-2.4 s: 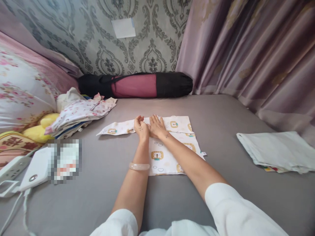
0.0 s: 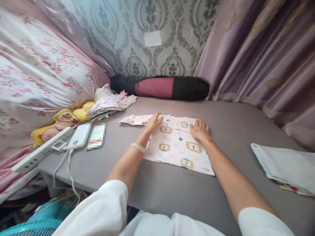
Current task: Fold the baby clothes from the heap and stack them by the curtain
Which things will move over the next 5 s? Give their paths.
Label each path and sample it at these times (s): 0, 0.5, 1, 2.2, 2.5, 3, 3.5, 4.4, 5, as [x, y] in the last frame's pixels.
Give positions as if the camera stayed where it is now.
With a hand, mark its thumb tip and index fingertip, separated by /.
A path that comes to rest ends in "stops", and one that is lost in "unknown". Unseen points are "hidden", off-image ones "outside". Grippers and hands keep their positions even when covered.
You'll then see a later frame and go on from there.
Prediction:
left hand: [162, 117]/[161, 114] [122, 119]/[117, 120] [127, 119]/[122, 115] [144, 96]/[145, 89] [163, 105]/[166, 98] [182, 125]/[185, 118] [157, 125]/[157, 117] [159, 121]/[160, 116] [169, 122]/[166, 116]
right hand: [191, 124]/[197, 120] [166, 125]/[167, 119] [159, 121]/[156, 118] [158, 119]/[157, 115] [177, 117]/[175, 116] [189, 118]/[184, 120] [186, 123]/[190, 117] [196, 124]/[197, 118] [179, 127]/[181, 121]

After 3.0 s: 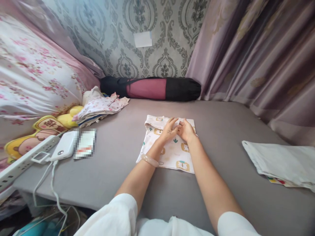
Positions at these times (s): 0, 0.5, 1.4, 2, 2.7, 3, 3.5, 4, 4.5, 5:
left hand: [177, 126]/[180, 119] [152, 127]/[151, 119] [153, 124]/[154, 118] [164, 123]/[160, 118] [166, 121]/[165, 115] [170, 125]/[169, 120] [167, 122]/[164, 117] [165, 121]/[161, 116] [163, 121]/[158, 117] [162, 121]/[155, 117]
right hand: [183, 119]/[178, 121] [181, 124]/[184, 117] [190, 124]/[191, 118] [174, 128]/[176, 122] [174, 127]/[174, 121] [172, 129]/[172, 123] [175, 126]/[177, 120] [177, 125]/[179, 120] [180, 126]/[183, 121] [184, 125]/[189, 122]

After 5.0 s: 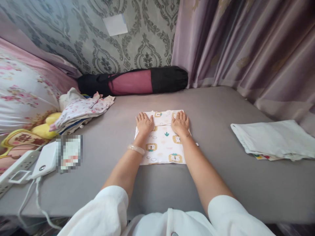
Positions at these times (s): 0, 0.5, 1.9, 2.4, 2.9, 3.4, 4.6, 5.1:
white lion-print baby shirt: [162, 136] [162, 136] [162, 136] [162, 135] [163, 137] [163, 137] [164, 126] [164, 126]
left hand: [151, 116]/[144, 113] [162, 131]/[161, 122] [162, 165]/[163, 159] [147, 157]/[153, 156] [133, 159]/[147, 154] [133, 147]/[134, 146] [139, 119]/[140, 120] [139, 118]/[140, 119]
right hand: [174, 117]/[179, 113] [164, 130]/[163, 122] [173, 165]/[167, 159] [187, 158]/[179, 158] [209, 162]/[189, 158] [200, 148]/[193, 148] [188, 117]/[186, 116] [188, 117]/[186, 115]

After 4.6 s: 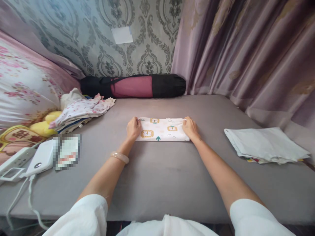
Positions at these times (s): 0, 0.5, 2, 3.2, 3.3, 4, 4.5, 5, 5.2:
left hand: [139, 120]/[139, 122] [139, 120]/[139, 121] [160, 127]/[160, 121] [157, 126]/[151, 120] [156, 125]/[150, 120] [152, 125]/[144, 120] [148, 125]/[142, 120] [144, 125]/[140, 120] [144, 124]/[140, 120]
right hand: [185, 121]/[183, 120] [185, 121]/[184, 119] [162, 128]/[161, 121] [167, 126]/[170, 119] [169, 125]/[172, 119] [171, 125]/[176, 120] [173, 124]/[180, 120] [176, 124]/[181, 119] [177, 124]/[181, 119]

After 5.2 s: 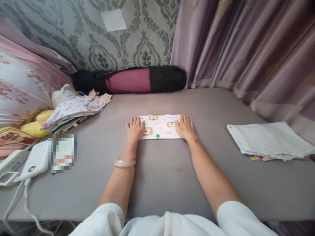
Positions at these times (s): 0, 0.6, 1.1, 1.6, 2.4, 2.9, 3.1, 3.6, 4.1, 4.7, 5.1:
left hand: [143, 122]/[138, 117] [149, 122]/[146, 118] [137, 121]/[136, 119] [134, 122]/[136, 119] [132, 119]/[134, 117] [130, 119]/[133, 117] [129, 118]/[131, 117] [127, 118]/[130, 117] [124, 118]/[126, 116] [146, 124]/[150, 116] [147, 122]/[150, 116]
right hand: [177, 120]/[182, 115] [172, 121]/[176, 115] [166, 123]/[169, 116] unknown

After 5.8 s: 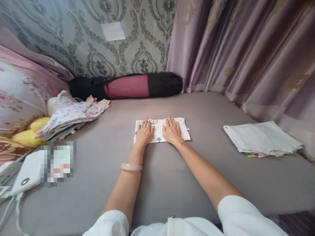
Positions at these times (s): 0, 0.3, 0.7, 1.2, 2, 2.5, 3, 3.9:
white lion-print baby shirt: [161, 130] [161, 130] [161, 130] [161, 130] [162, 129] [163, 110] [163, 125] [163, 130]
left hand: [153, 127]/[150, 121] [154, 127]/[149, 121] [154, 127]/[149, 122] [146, 122]/[147, 121] [143, 119]/[145, 117] [140, 104]/[143, 103] [139, 128]/[147, 126] [155, 127]/[156, 122]
right hand: [164, 126]/[167, 119] [167, 125]/[170, 118] [173, 125]/[177, 120] [176, 120]/[175, 120] [180, 117]/[177, 116] [187, 104]/[182, 103] [188, 126]/[182, 125] [169, 127]/[167, 123]

